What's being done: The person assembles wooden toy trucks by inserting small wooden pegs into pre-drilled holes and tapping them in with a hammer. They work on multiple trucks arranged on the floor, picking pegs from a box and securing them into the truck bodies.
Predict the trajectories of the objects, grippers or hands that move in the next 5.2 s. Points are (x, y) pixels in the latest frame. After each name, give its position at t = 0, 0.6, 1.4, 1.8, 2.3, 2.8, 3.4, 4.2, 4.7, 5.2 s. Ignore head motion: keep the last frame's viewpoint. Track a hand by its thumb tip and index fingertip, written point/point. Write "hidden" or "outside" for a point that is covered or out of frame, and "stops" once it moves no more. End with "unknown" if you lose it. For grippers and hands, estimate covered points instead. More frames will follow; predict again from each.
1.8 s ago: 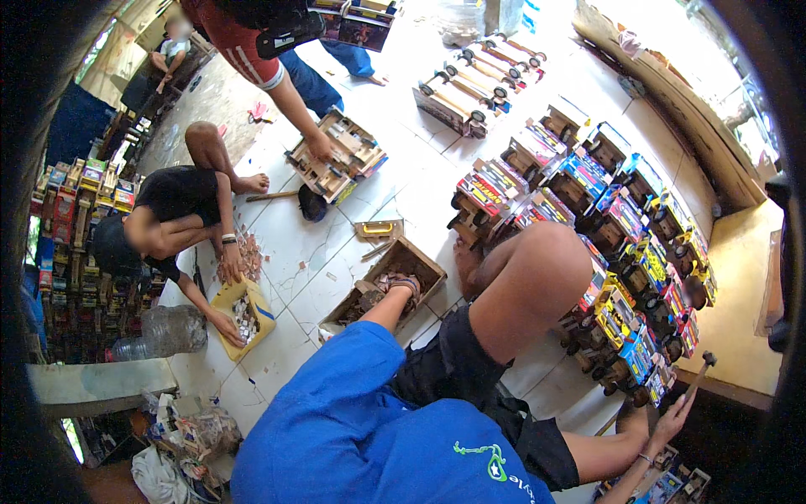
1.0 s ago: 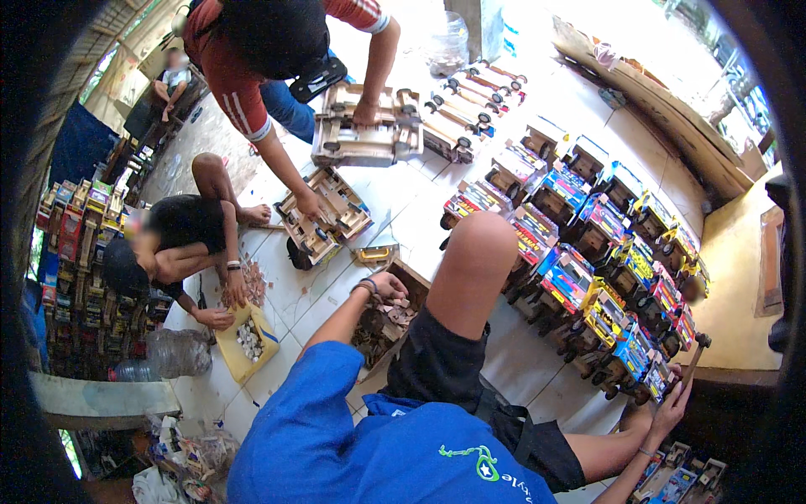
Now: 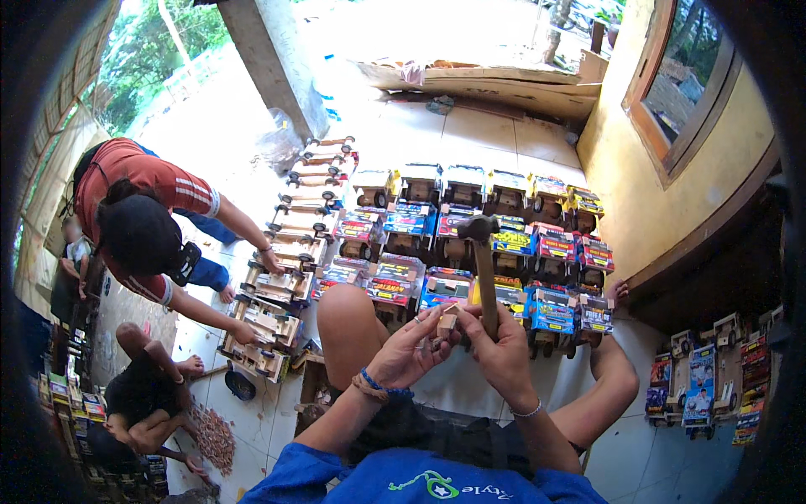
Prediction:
hammer with wooden handle: (485, 275) (488, 298) (553, 274) (560, 264) (568, 225) (559, 237) (556, 239) (535, 194) (522, 161) (518, 168)
handful of small wooden pegs: (446, 324) (457, 325) (475, 339) (491, 319) hidden hidden hidden hidden hidden hidden
small wooden peg: hidden hidden (511, 310) (523, 298) (546, 254) (492, 166) (493, 174) stops
left hand: (431, 313)/(456, 309) (461, 327)/(470, 311) (480, 311)/(497, 325) (513, 291)/(525, 313) (533, 251)/(538, 254) (491, 165)/(487, 166) (494, 175)/(487, 174) stops
right hand: (464, 315)/(464, 311) (478, 326)/(479, 315) (527, 307)/(519, 302) (538, 298)/(530, 293) (556, 254)/(548, 252) (556, 263)/(554, 264) (553, 261)/(551, 263) (539, 210)/(539, 206) (531, 188)/(530, 162) (529, 193)/(525, 167)

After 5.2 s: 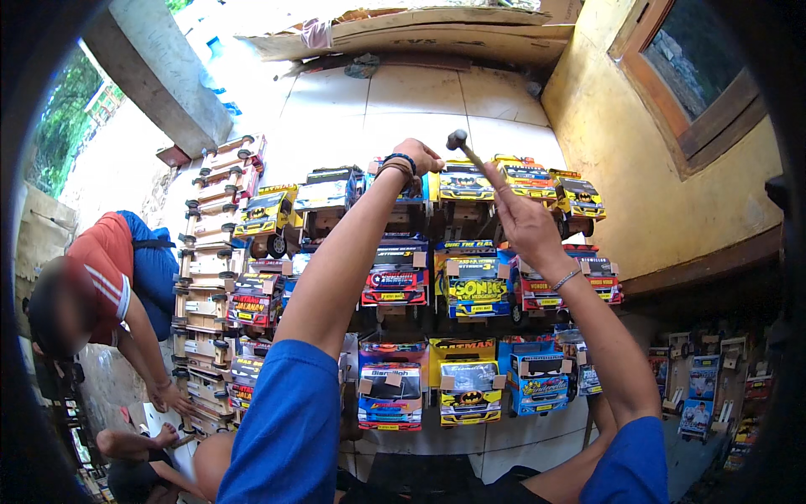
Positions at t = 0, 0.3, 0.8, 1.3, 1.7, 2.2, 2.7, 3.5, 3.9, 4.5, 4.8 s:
hammer with wooden handle: (480, 165) (507, 157) (540, 135) (560, 142) (549, 139) (573, 174) (562, 180) (558, 161) (540, 172) (536, 181) (544, 158)
handful of small wooden pegs: hidden hidden (500, 182) (512, 194) hidden hidden hidden hidden hidden hidden hidden
small wooden peg: hidden hidden hidden (539, 170) (522, 157) (499, 162) stops
left hand: (446, 167)/(438, 162) (444, 145)/(432, 147) (526, 137)/(539, 162) (535, 162)/(533, 180) (520, 150)/(520, 153) (503, 160)/(493, 158) stops
right hand: (500, 203)/(493, 164) (521, 194)/(524, 157) (531, 180)/(528, 161) (544, 166)/(534, 166) (526, 160)/(534, 156) (560, 202)/(562, 197) (557, 211)/(559, 203) (568, 201)/(570, 166) (560, 209)/(556, 175) (556, 209)/(551, 176) (559, 202)/(557, 169)

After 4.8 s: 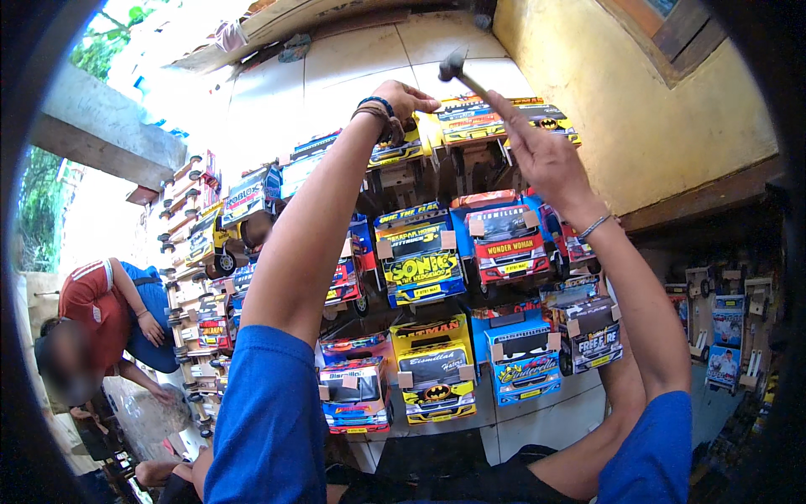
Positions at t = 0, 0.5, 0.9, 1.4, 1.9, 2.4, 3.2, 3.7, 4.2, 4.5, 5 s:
hammer with wooden handle: (476, 88) (543, 69) (551, 105) (582, 111) (578, 106) (564, 88) (479, 323) (459, 381) (415, 429) (374, 503) (429, 492)
handful of small wooden pegs: hidden (454, 105) (484, 132) (524, 173) hidden hidden (223, 439) (240, 486) (248, 502) outside outside
left hand: (443, 107)/(429, 106) (468, 55)/(483, 83) (542, 100)/(559, 147) (534, 121)/(541, 162) (518, 102)/(515, 109) (517, 88)/(521, 114) (218, 436)/(250, 416) (288, 491)/(287, 493) (242, 499)/(233, 488) outside outside/(375, 484)
right hand: (511, 138)/(497, 97) (532, 123)/(534, 112) (544, 161)/(537, 147) (571, 154)/(559, 162) (557, 110)/(549, 115) (547, 118)/(541, 118) (486, 399)/(472, 350) (465, 410)/(458, 394) (429, 456)/(420, 433) outside/(377, 491) outside/(412, 502)

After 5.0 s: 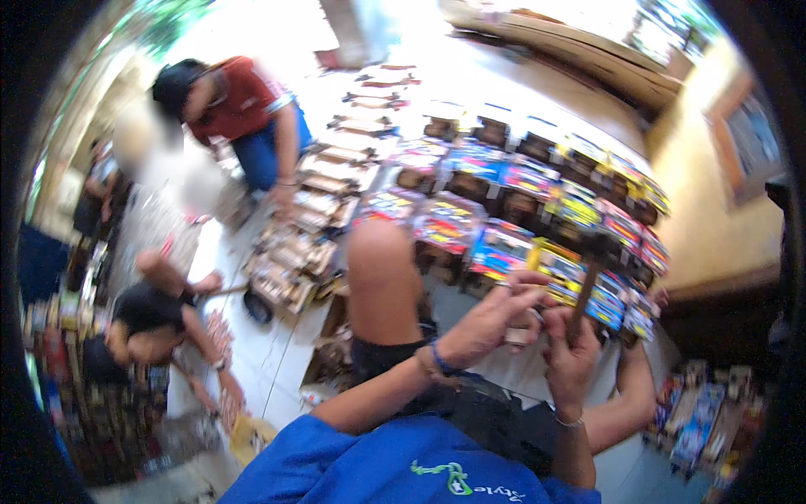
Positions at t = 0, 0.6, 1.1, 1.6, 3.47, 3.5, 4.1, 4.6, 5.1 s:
hammer with wooden handle: (586, 287) (638, 261) (694, 230) (679, 224) (673, 194) (671, 197) (679, 273) (676, 286) (678, 286)
small wooden peg: hidden (598, 262) (645, 179) (640, 179) (641, 181) (642, 181) hidden hidden hidden
left hand: (532, 294)/(545, 279) (597, 261)/(593, 255) (647, 179)/(637, 173) (642, 180)/(635, 176) (645, 182)/(635, 176) (646, 181)/(636, 174) (410, 229)/(421, 222) (322, 364)/(335, 381) (322, 357)/(324, 356)
right hand: (552, 315)/(548, 317) (624, 283)/(608, 283) (684, 243)/(675, 246) (672, 236)/(664, 241) (673, 225)/(680, 203) (673, 227)/(679, 204) (679, 299)/(689, 281) (677, 299)/(685, 283) (677, 303)/(686, 289)

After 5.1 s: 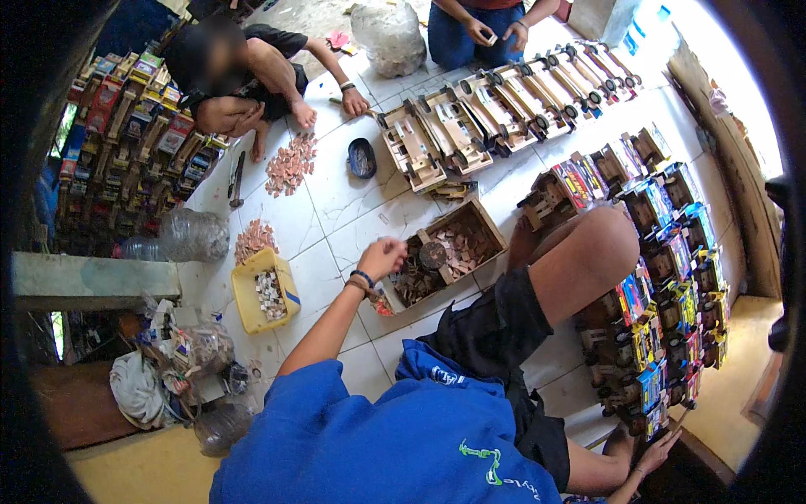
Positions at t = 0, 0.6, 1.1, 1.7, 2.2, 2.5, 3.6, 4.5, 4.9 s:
left hand: (408, 249)/(408, 248) (420, 273)/(416, 259) (428, 273)/(423, 253) (418, 271)/(416, 260) (409, 262)/(407, 255) (409, 268)/(408, 263) (414, 282)/(408, 265) (400, 266)/(407, 267) (407, 266)/(412, 266)

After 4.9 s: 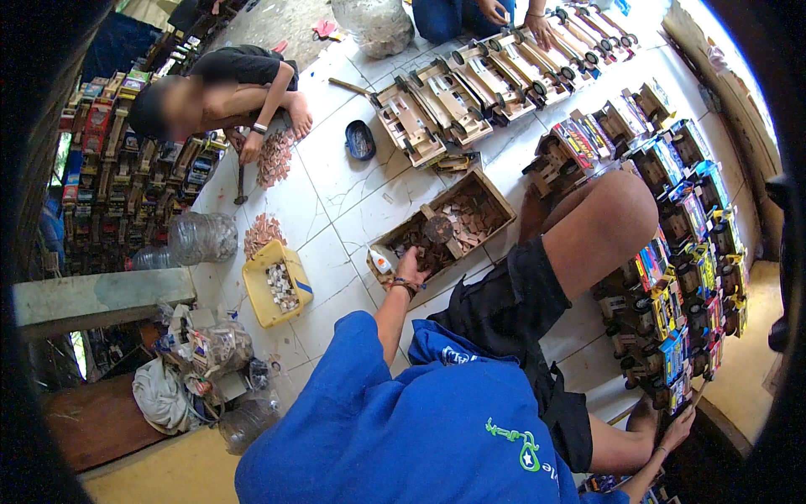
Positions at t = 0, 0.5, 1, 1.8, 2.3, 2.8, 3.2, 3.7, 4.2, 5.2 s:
left hand: (415, 245)/(421, 244) (431, 257)/(413, 243) (429, 252)/(424, 240) (425, 247)/(425, 246) (420, 243)/(429, 244) (437, 263)/(427, 252) (428, 243)/(425, 245) (420, 235)/(431, 239) (434, 256)/(430, 247) (418, 236)/(425, 239)

